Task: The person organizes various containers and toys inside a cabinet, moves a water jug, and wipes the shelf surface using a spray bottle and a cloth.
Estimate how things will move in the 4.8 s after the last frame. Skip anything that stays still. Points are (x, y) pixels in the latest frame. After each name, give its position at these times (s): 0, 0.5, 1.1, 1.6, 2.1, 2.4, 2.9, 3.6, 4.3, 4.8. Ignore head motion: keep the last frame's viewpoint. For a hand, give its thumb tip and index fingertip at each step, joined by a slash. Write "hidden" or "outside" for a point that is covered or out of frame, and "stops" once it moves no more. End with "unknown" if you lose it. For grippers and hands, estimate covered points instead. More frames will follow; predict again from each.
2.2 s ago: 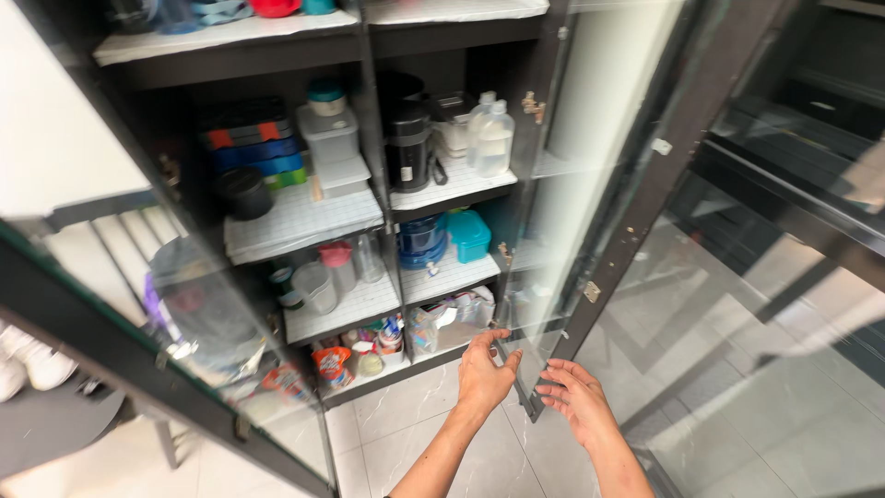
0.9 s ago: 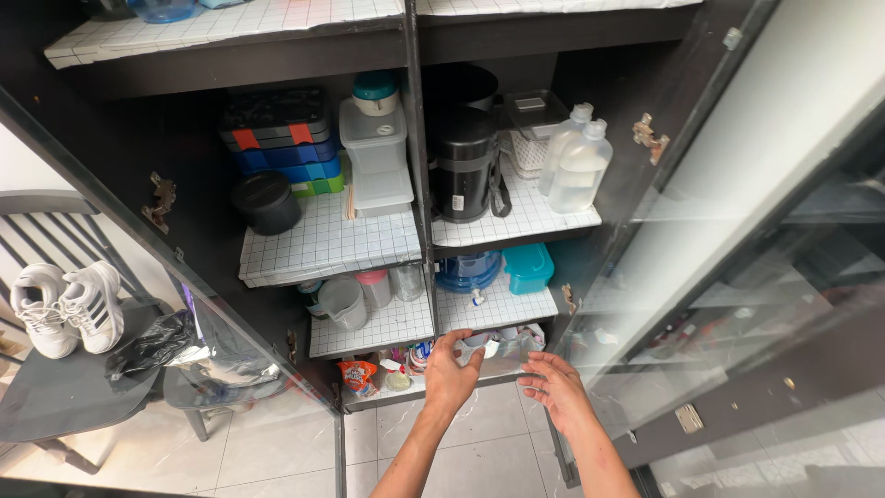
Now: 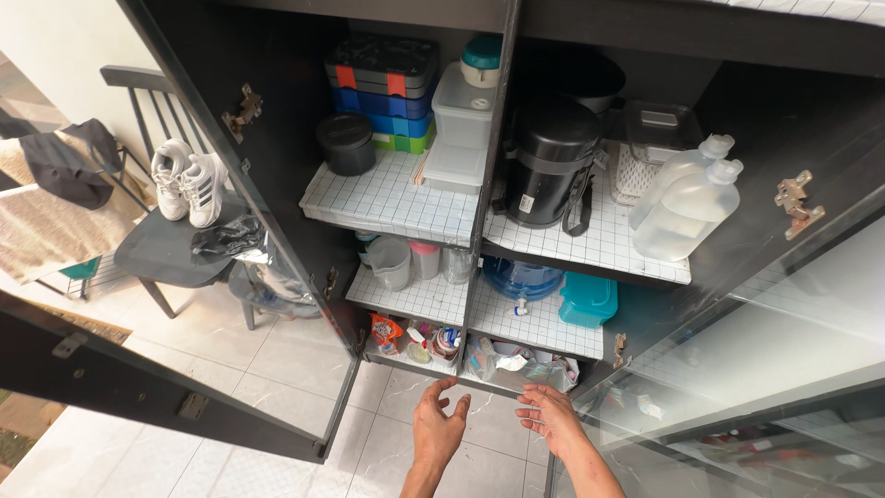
teal-lidded plastic box with handle: (588, 299) (588, 299) (588, 299) (588, 299) (594, 292) (594, 294) (594, 295) (586, 313) (588, 317) (588, 322)
left hand: (468, 398)/(452, 382) (482, 407)/(470, 386) (481, 362)/(478, 346) (512, 338)/(511, 319) (522, 316)/(519, 295) (522, 326)/(514, 298) (524, 328)/(511, 298) (522, 328)/(508, 298) (514, 321)/(505, 301) (503, 317)/(502, 303)
right hand: (531, 391)/(527, 387) (532, 408)/(529, 404) (561, 369)/(563, 365) (554, 326)/(596, 323) (560, 303)/(611, 308) (560, 303)/(609, 315) (563, 306)/(612, 317) (553, 326)/(602, 341) (552, 323)/(600, 344) (512, 300)/(528, 300)

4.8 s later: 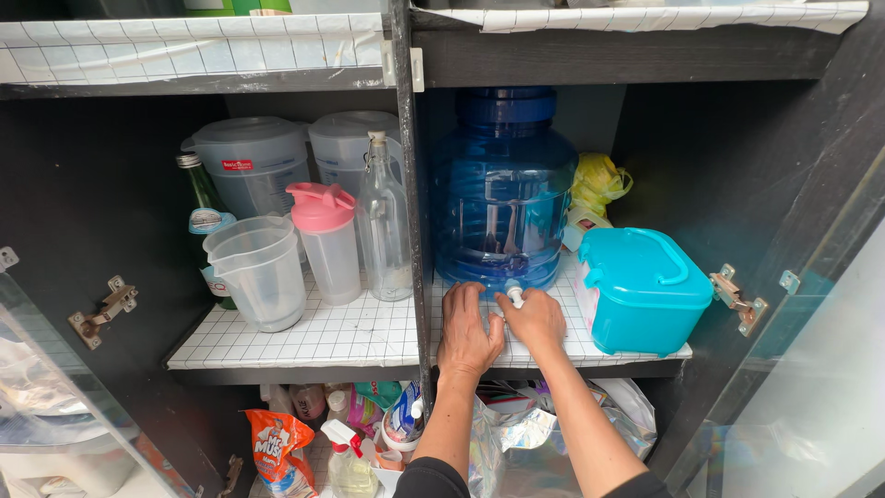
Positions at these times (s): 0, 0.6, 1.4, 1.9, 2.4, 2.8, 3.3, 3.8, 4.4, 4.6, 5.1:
teal-lidded plastic box with handle: (642, 288) (642, 288) (645, 285) (625, 360) (552, 375) (488, 375) (435, 415) (437, 437) (437, 448) (425, 448) (430, 454)
large blue water jug with tap: (502, 195) (510, 205) (510, 208) (508, 205) (512, 211) (512, 211) (512, 211) (502, 212) (502, 210) (514, 214) (573, 228)
left hand: (492, 316)/(482, 289) (503, 305)/(472, 265) (508, 304)/(476, 262) (502, 302)/(476, 265) (497, 335)/(479, 294) (435, 363)/(429, 341) (365, 405)/(371, 385) (362, 427)/(356, 401) (363, 442)/(359, 413) (350, 445)/(348, 419) (361, 446)/(359, 425)
right hand: (497, 297)/(523, 299) (506, 309)/(518, 322) (599, 302)/(693, 281) (581, 402)/(690, 387) (522, 457)/(634, 411) (588, 464)/(603, 355) (523, 197)/(598, 174) (482, 131)/(580, 66) (486, 133)/(586, 62) (520, 132)/(627, 73) (594, 123)/(702, 63)

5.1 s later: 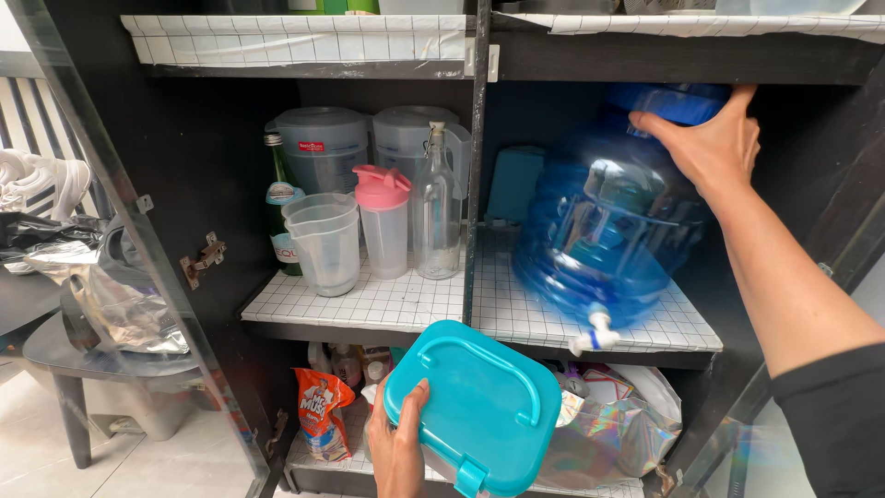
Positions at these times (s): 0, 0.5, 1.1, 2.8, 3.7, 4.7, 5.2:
teal-lidded plastic box with handle: (472, 408) (462, 412) (454, 410) (338, 472) outside hidden hidden
large blue water jug with tap: (618, 212) (613, 221) (609, 220) (439, 409) outside (408, 487) (490, 400)
left hand: (420, 385)/(414, 373) (413, 388)/(405, 382) (408, 391)/(400, 382) (299, 466)/(281, 464) outside (340, 492)/(323, 475) (568, 323)/(564, 304)
right hand: (642, 123)/(747, 73) (634, 148)/(709, 94) (622, 158)/(703, 92) (566, 367)/(604, 254) outside/(454, 458) outside/(441, 496) (561, 388)/(566, 374)

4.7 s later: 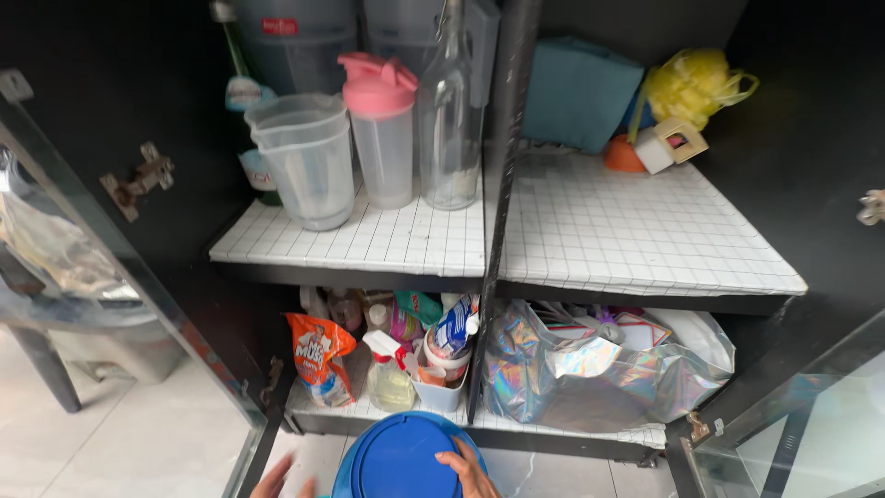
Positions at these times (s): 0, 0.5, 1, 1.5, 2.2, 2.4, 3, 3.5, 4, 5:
large blue water jug with tap: (408, 461) outside stops
roll of yellow plastic twine: (690, 89) (690, 89) (690, 89) (677, 80) (595, 207) (594, 205) (591, 207) (593, 207) (593, 211) (590, 302)
light blue fabric bag with cat print: (578, 95) (578, 95) (578, 95) (578, 95) (578, 95) (578, 95) (539, 173) (561, 147) (696, 77) (788, 227)
small blue square container: (639, 116) (639, 116) (639, 116) (639, 116) (639, 116) (639, 116) (640, 157) (618, 178) (719, 188) (710, 359)
left hand: (332, 466)/(312, 449) (605, 280)/(601, 256) (612, 266)/(570, 205) (606, 264)/(566, 198) (586, 265)/(575, 184) (574, 261)/(567, 197) (574, 264)/(566, 202) (574, 261)/(566, 200) (565, 264)/(581, 195) (550, 330)/(542, 285)
right hand: (440, 478)/(445, 455) (589, 355)/(595, 338) (658, 139)/(736, 92) (644, 121)/(708, 68) (578, 266)/(564, 198) (617, 197)/(608, 155) (580, 209)/(578, 176) (611, 161)/(624, 153) (736, 155)/(713, 152) (750, 326)/(737, 313)

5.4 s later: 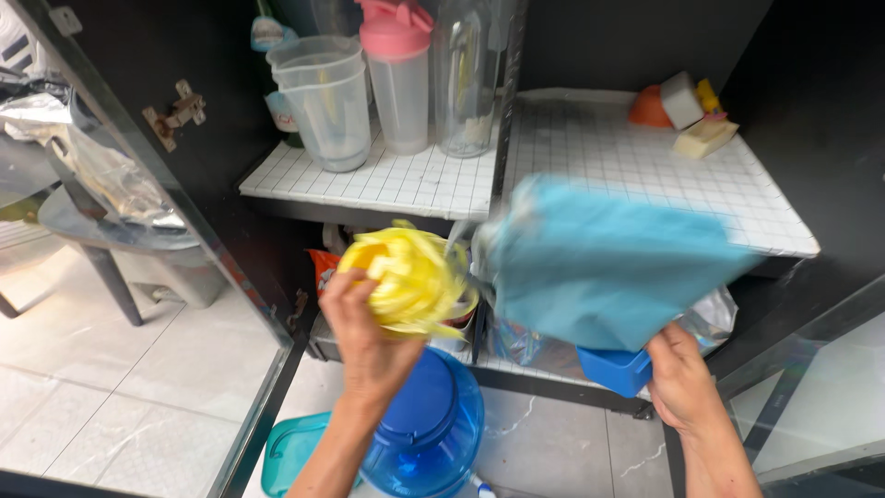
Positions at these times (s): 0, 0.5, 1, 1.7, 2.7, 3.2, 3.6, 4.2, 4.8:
roll of yellow plastic twine: (404, 279) (292, 270) (325, 282) (509, 349) (609, 281) (569, 276) (548, 271) (571, 284) (551, 271)
light blue fabric bag with cat print: (608, 263) (399, 384) (372, 387) stops
small blue square container: (615, 368) (491, 376) (471, 356) (395, 384) stops
left hand: (425, 314)/(374, 278) (338, 298)/(260, 277) (366, 311)/(293, 289) (502, 390)/(479, 317) (538, 291)/(542, 290) (546, 303)/(550, 301) (551, 294)/(551, 292) (550, 288)/(551, 279) (544, 293)/(546, 281)
right hand: (647, 328)/(630, 321) (477, 409)/(461, 368) (456, 387)/(457, 354) (576, 337)/(516, 312) (652, 277)/(620, 264) (558, 268)/(587, 259) (545, 290)/(552, 268) (566, 334)/(576, 281) (540, 328)/(542, 297)

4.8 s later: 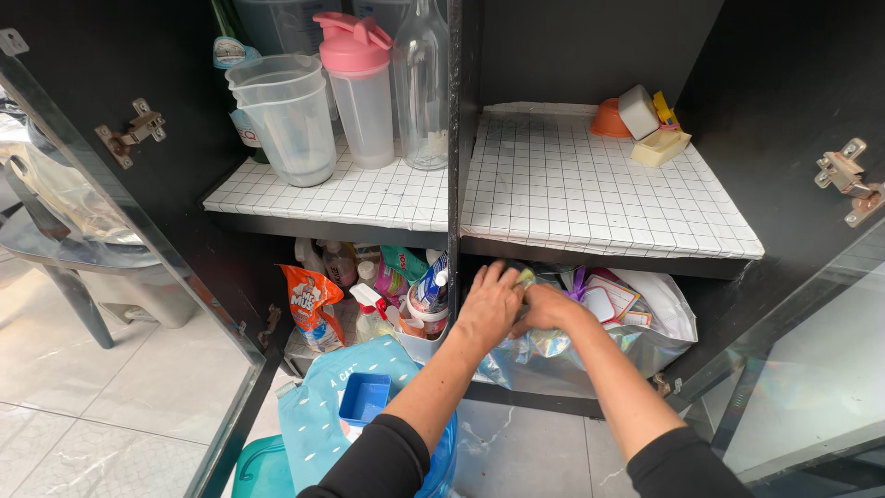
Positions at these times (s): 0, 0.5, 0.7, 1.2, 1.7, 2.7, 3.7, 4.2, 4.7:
roll of yellow plastic twine: (524, 279) (544, 303) (544, 303) (539, 322) (535, 312) stops
small orange bowl: (608, 119) (608, 119) (608, 119) (608, 119) (608, 119) (608, 119) (573, 121) (540, 176) (544, 182)
small white square container: (637, 111) (637, 111) (637, 111) (637, 111) (637, 111) (637, 111) (587, 99) (548, 152) (565, 163)
small yellow plastic toy: (662, 107) (662, 107) (662, 107) (662, 107) (662, 107) (662, 107) (640, 122) (571, 132) (593, 162)
left hand: (518, 301)/(520, 290) (515, 302)/(523, 271) (516, 330)/(511, 301) (529, 289)/(521, 288) (538, 310)/(523, 296) (581, 179)/(538, 134) (576, 181)/(532, 125) (577, 201)/(538, 119) (565, 193)/(544, 140)
right hand: (516, 336)/(517, 305) (543, 343)/(587, 319) (566, 355)/(591, 336) (521, 307)/(528, 304) (560, 289)/(562, 276) (616, 117)/(683, 88) (562, 136)/(591, 81) (538, 195)/(548, 129) (580, 148)/(571, 140)

